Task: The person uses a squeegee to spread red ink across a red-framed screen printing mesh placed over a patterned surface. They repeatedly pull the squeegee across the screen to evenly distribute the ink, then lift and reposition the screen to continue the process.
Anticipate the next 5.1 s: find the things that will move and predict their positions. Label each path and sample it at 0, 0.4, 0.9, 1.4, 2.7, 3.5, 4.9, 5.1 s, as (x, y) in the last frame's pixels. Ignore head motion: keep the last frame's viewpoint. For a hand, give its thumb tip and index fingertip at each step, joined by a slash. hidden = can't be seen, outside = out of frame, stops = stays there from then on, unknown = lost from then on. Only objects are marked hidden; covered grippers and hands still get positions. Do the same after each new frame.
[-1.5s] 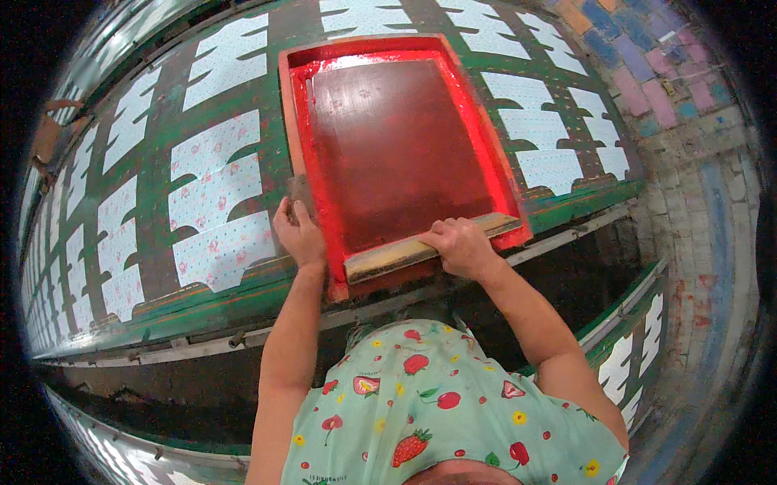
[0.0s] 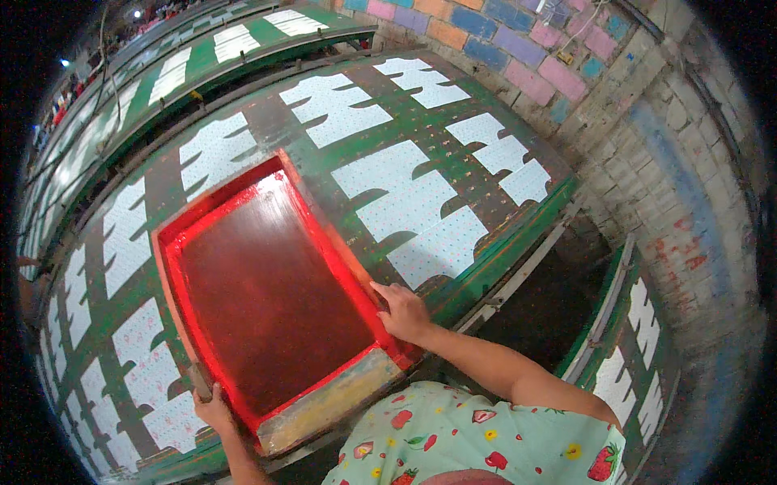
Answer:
red screen printing frame: (277, 297) (275, 295) (362, 233) (409, 209) (409, 216) (405, 219) (414, 222) (413, 222)
wooden squeegee: (330, 401) (330, 401) (330, 401) (330, 401) (476, 289) (371, 157) (462, 276) (468, 289)
left hand: (213, 386)/(201, 384) (212, 384)/(203, 381) (286, 329)/(273, 333) (349, 292)/(331, 299) (357, 284)/(339, 280) (354, 303)/(339, 302) (346, 285)/(331, 287) (355, 278)/(332, 288)
right hand: (381, 311)/(374, 283) (382, 303)/(369, 281) (463, 234)/(453, 215) (496, 218)/(490, 199) (489, 285)/(470, 284) (376, 154)/(360, 155) (473, 273)/(461, 274) (479, 301)/(466, 285)

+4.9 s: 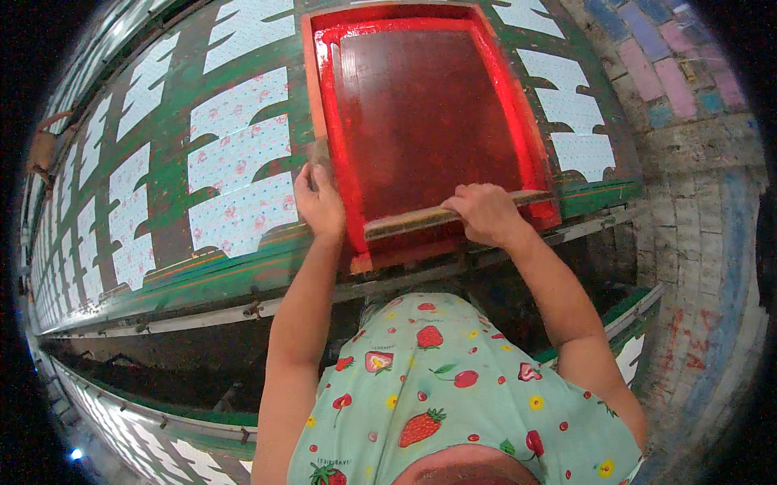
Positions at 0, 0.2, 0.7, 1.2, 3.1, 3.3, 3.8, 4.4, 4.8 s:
red screen printing frame: (425, 127) (426, 128) (443, 124) (436, 118) (574, 116) (575, 115) (569, 113) (580, 114) (575, 116)
wooden squeegee: (456, 212) (456, 229) (442, 233) (580, 208) (580, 208) (580, 208) (584, 195) (585, 195) (562, 123)
left hand: (316, 167)/(305, 166) (332, 164)/(308, 167) (320, 171)/(301, 183) (312, 177)/(297, 189) (521, 148)/(501, 152) (518, 147)/(497, 151) (523, 143)/(499, 147) (524, 142)/(508, 131) (522, 146)/(505, 136)
right hand: (465, 215)/(451, 208) (457, 249)/(449, 223) (513, 243)/(516, 221) (533, 192)/(538, 166) (623, 171)/(624, 158) (625, 176)/(627, 162) (609, 202)/(601, 191) (604, 198)/(595, 184) (582, 125)/(571, 113)

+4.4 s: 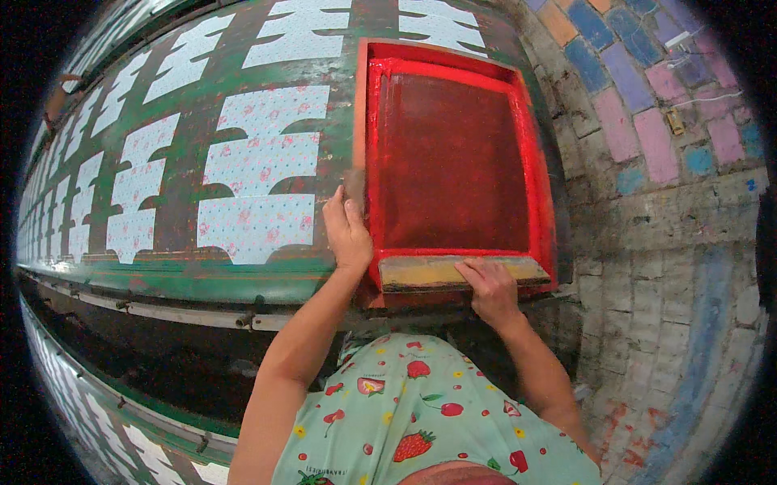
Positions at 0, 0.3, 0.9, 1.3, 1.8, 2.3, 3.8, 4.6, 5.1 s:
red screen printing frame: (453, 166) (452, 169) (449, 165) (448, 168) (451, 173) (457, 180) (463, 171) (551, 210) (524, 250)
wooden squeegee: (464, 273) (457, 178) (453, 71) (450, 86) (461, 207) (455, 282) (408, 275) stops
left hand: (348, 202)/(340, 188) (341, 208)/(333, 194) (339, 215)/(328, 206) (338, 213)/(328, 205) (336, 204)/(330, 196) (356, 200)/(331, 188) (347, 201)/(328, 202) (487, 290)/(465, 299) (483, 364)/(466, 376)
right hand: (478, 281)/(462, 262) (470, 182)/(453, 166) (460, 71)/(446, 63) (459, 87)/(450, 79) (470, 207)/(462, 201) (453, 312)/(458, 280) (567, 252)/(551, 247) (613, 209)/(597, 211) (591, 194)/(581, 200)

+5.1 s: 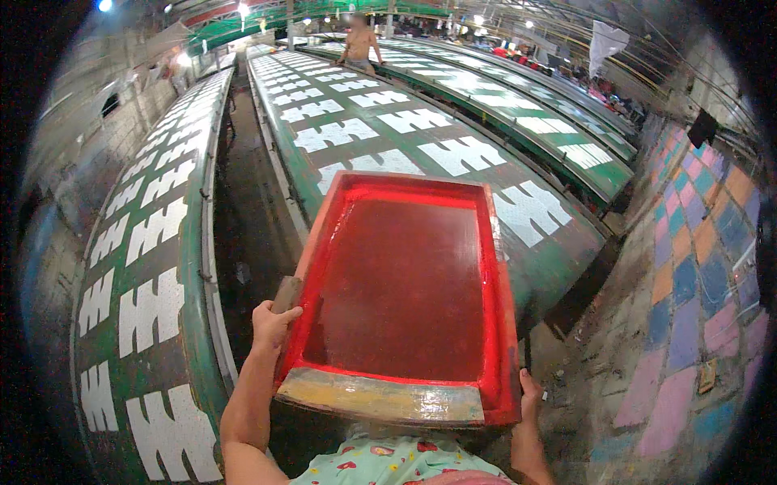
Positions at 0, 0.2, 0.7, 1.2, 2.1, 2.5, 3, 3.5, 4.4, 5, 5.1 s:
red screen printing frame: (401, 291) (381, 293) (303, 397) outside outside (178, 459) (172, 441) (181, 441) (187, 445) stops
wooden squeegee: (380, 398) (380, 398) (380, 398) (380, 398) (380, 398) (380, 398) (380, 398) (257, 423) (239, 416) (155, 439) (144, 441)
left hand: (300, 310)/(287, 306) (278, 332)/(265, 330) (258, 477)/(245, 479) outside unknown
right hand: (524, 370)/(512, 372) (514, 350)/(503, 350) (456, 331)/(457, 344) (295, 412)/(295, 418) (191, 430)/(199, 428) (190, 366)/(197, 365) (191, 344)/(194, 344) (239, 405)/(225, 419) (237, 425)/(221, 433) (158, 434)/(157, 444) (148, 436)/(145, 445)

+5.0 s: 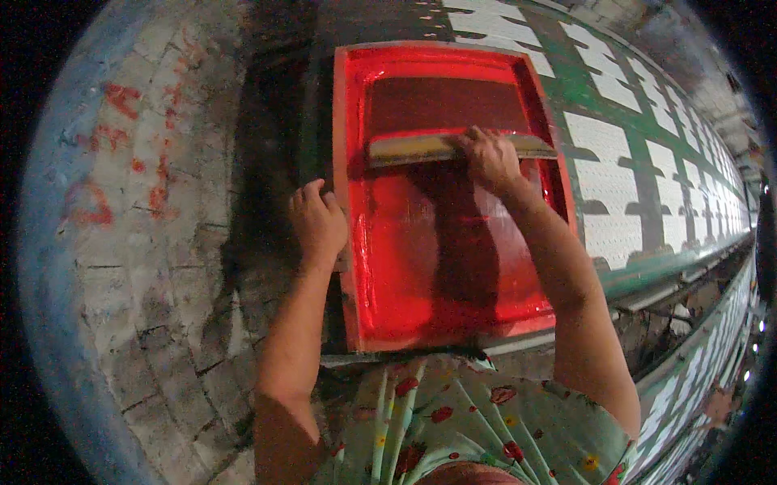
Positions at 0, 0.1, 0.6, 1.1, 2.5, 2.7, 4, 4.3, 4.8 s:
red screen printing frame: (447, 196) (446, 192) (445, 186) (448, 194) (464, 192) (461, 191) (594, 185) (610, 189) (611, 196)
wooden squeegee: (463, 148) (459, 121) (450, 63) (459, 133) (598, 292) stops
left hand: (329, 194)/(322, 180) (327, 196)/(319, 183) (325, 201)/(318, 187) (330, 193)/(324, 181) (300, 182)/(293, 192) (299, 182)/(290, 196) (476, 159)/(473, 174) (513, 168)/(507, 178) (521, 174)/(503, 191)
right hand: (469, 149)/(452, 137) (462, 121)/(448, 108) (451, 62)/(443, 58) (462, 129)/(461, 126) (558, 295)/(564, 280) (557, 277)/(568, 253) (639, 249)/(641, 236) (649, 250)/(650, 237) (644, 274)/(649, 257)

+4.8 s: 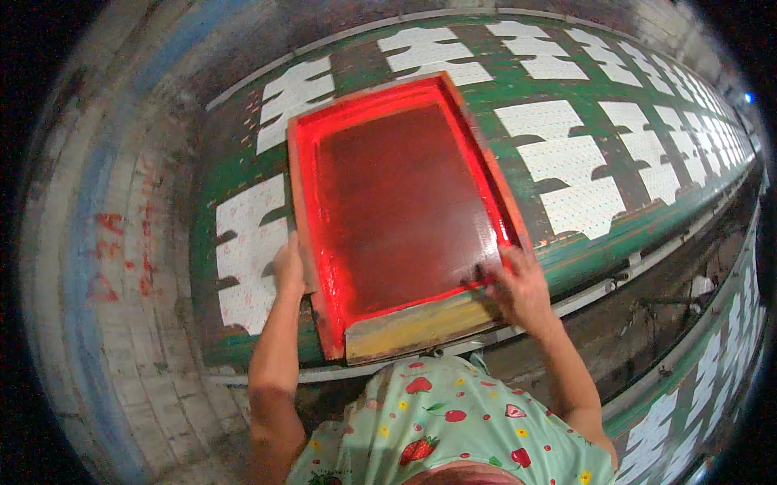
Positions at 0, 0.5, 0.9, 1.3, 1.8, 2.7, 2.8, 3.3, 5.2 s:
wooden squeegee: (427, 325) (438, 309) (443, 316) (427, 278) (395, 150) (387, 126) (392, 140) (433, 267) (432, 331)
left hand: (292, 233)/(301, 248) (305, 227)/(312, 241) (311, 222)/(316, 232) (305, 227)/(309, 237) (297, 240)/(300, 248) (299, 241)/(304, 256) (299, 240)/(303, 255) (303, 233)/(306, 243) (313, 275)/(305, 277)
right hand: (496, 292)/(490, 268) (441, 325)/(422, 304) (440, 334)/(428, 311) (425, 286)/(408, 271) (394, 152)/(382, 145) (380, 127)/(380, 123) (388, 141)/(388, 137) (431, 274)/(413, 263) (528, 266)/(524, 239)

